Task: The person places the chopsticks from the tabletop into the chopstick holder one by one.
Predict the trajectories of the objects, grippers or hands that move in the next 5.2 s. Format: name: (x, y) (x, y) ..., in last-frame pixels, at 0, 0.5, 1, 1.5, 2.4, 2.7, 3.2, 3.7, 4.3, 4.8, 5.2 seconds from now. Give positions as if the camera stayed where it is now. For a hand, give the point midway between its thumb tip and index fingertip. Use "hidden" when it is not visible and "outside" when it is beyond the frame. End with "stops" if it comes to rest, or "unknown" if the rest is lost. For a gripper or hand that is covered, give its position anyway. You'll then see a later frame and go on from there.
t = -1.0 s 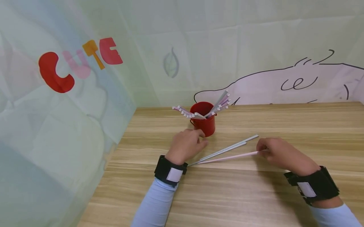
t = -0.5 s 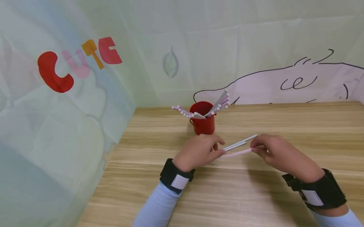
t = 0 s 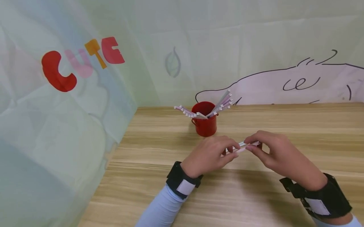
pink chopstick: (235, 151) (226, 138) (192, 122) (162, 110) (190, 115) hidden hidden hidden hidden hidden hidden
pale blue-green chopstick: (225, 152) (225, 152) (225, 152) (225, 152) (213, 158) (212, 160) (212, 161) (208, 158) (201, 160) hidden hidden
left hand: (231, 152) (222, 137) (176, 112) (135, 110) (169, 108) (173, 111) (176, 113) (177, 114) (189, 118) (224, 139) (226, 138)
right hand: (238, 147) (226, 136) (222, 141) (230, 146) (234, 150) (235, 152) (236, 154) (236, 150) (234, 145) (230, 145) (228, 141)

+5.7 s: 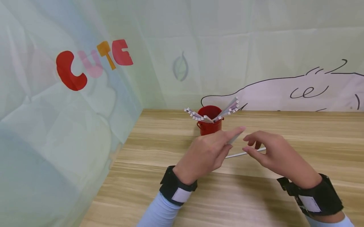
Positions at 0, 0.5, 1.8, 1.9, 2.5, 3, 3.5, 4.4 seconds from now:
pale blue-green chopstick: (232, 140) (214, 129) (202, 120) (204, 120) (212, 121) hidden hidden hidden
pale blue-green chopstick: (236, 155) (236, 155) (237, 155) (238, 155) (236, 158) (234, 157) (235, 152) (253, 152)
left hand: (229, 138) (212, 128) (187, 121) (191, 121) (203, 122) (205, 121) (208, 122) (228, 140)
right hand: (237, 146) (243, 148) (253, 152) (253, 152) (254, 156) (253, 154) (247, 147) (240, 147)

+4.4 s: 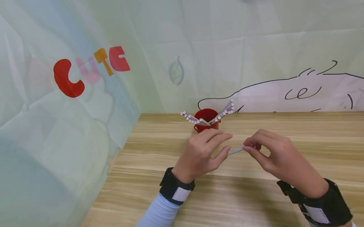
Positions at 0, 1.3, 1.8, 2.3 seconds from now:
pale blue-green chopstick: (233, 152) (211, 131) (203, 126) hidden
left hand: (223, 142) (207, 132) (190, 127) unknown

